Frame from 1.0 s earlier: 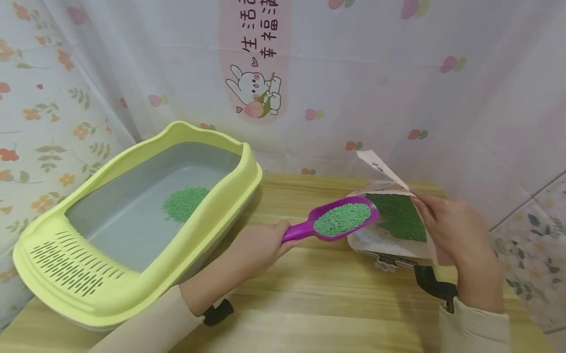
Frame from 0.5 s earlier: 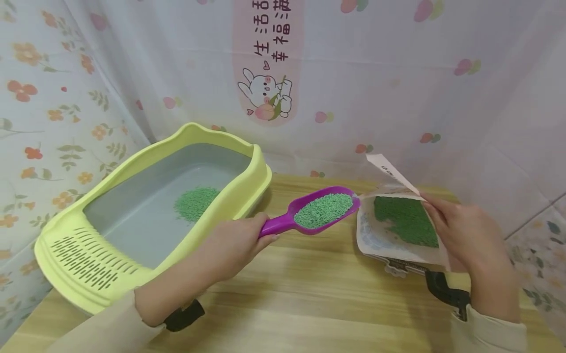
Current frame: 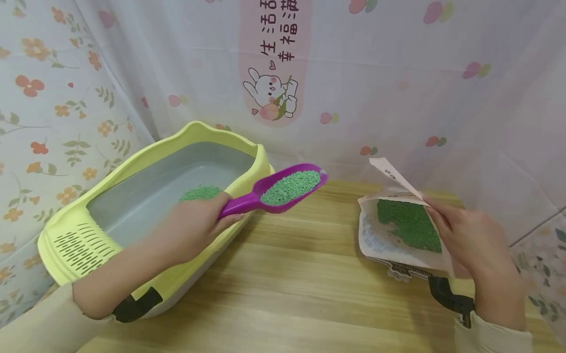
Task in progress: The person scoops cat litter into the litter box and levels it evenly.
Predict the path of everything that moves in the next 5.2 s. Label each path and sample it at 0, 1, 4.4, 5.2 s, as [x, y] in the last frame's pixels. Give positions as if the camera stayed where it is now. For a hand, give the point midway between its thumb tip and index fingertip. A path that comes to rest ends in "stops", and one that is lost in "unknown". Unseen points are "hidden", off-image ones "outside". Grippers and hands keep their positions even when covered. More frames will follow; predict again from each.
purple plastic scoop: [282, 191] [188, 173] [159, 169] [185, 172]
left hand: [234, 220] [154, 198] [129, 172] [144, 197]

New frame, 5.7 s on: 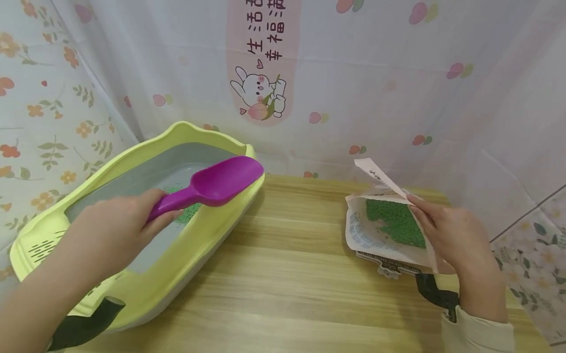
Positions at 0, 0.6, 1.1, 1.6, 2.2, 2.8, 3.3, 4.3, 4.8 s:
purple plastic scoop: [217, 184] [289, 221] [335, 233] [343, 234] [357, 237] [366, 236] [376, 235] [391, 231] [398, 229]
left hand: [169, 220] [246, 251] [301, 252] [323, 245] [341, 241] [356, 235] [365, 235] [385, 236] [392, 234]

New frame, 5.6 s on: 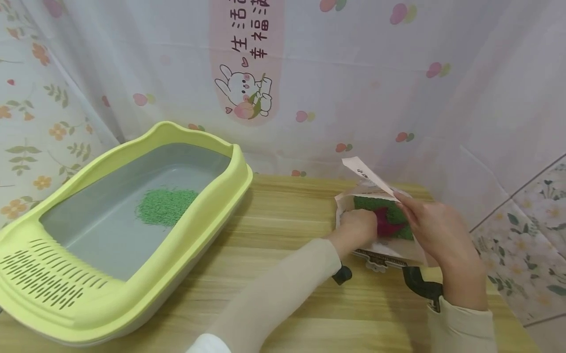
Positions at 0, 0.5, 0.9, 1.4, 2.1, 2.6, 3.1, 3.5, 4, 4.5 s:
purple plastic scoop: [383, 224] [387, 221] [387, 220] [385, 218] [377, 215] [367, 210] [369, 211] [368, 212] [361, 217] [336, 225]
left hand: [375, 233] [379, 228] [379, 233] [380, 231] [364, 228] [350, 222] [340, 225] [334, 228] [327, 231] [302, 240]

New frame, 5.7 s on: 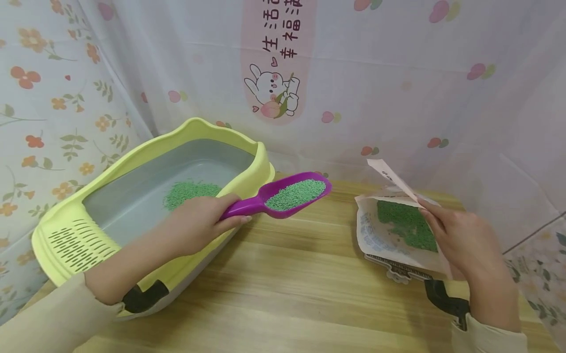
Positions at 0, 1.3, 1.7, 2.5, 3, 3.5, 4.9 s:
purple plastic scoop: [287, 196] [205, 166] [191, 176] [176, 184] [175, 189] [171, 187] [168, 177]
left hand: [242, 223] [165, 189] [157, 192] [145, 195] [145, 194] [143, 190] [145, 172]

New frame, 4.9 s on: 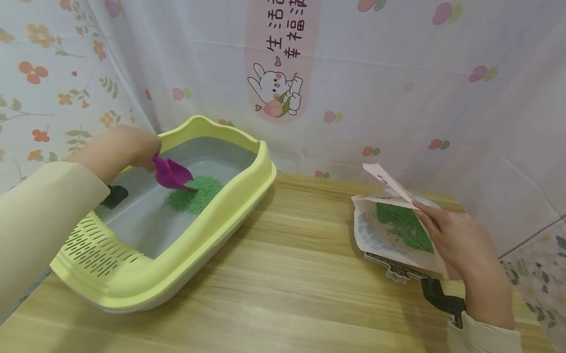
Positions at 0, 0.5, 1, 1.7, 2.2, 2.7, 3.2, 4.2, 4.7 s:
purple plastic scoop: [172, 174] [176, 173] [180, 171] [178, 159] [193, 157] [216, 158] [240, 164] [221, 161] [208, 177]
left hand: [149, 169] [156, 162] [158, 157] [144, 169] [159, 178] [185, 188] [207, 197] [189, 194] [173, 199]

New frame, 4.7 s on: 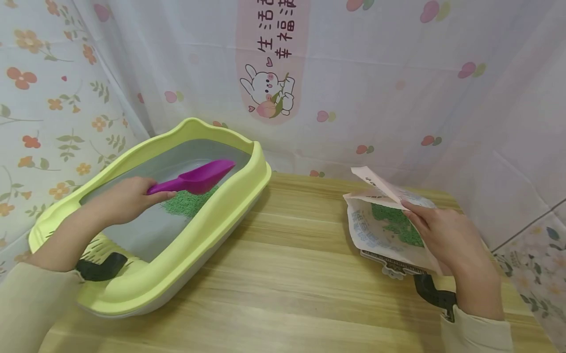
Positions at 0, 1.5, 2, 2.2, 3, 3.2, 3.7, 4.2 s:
purple plastic scoop: [201, 178] [203, 199] [203, 200] [201, 200] [200, 196] [199, 193] [195, 188] [185, 184]
left hand: [166, 202] [185, 221] [190, 213] [185, 214] [178, 211] [176, 209] [173, 205] [164, 200]

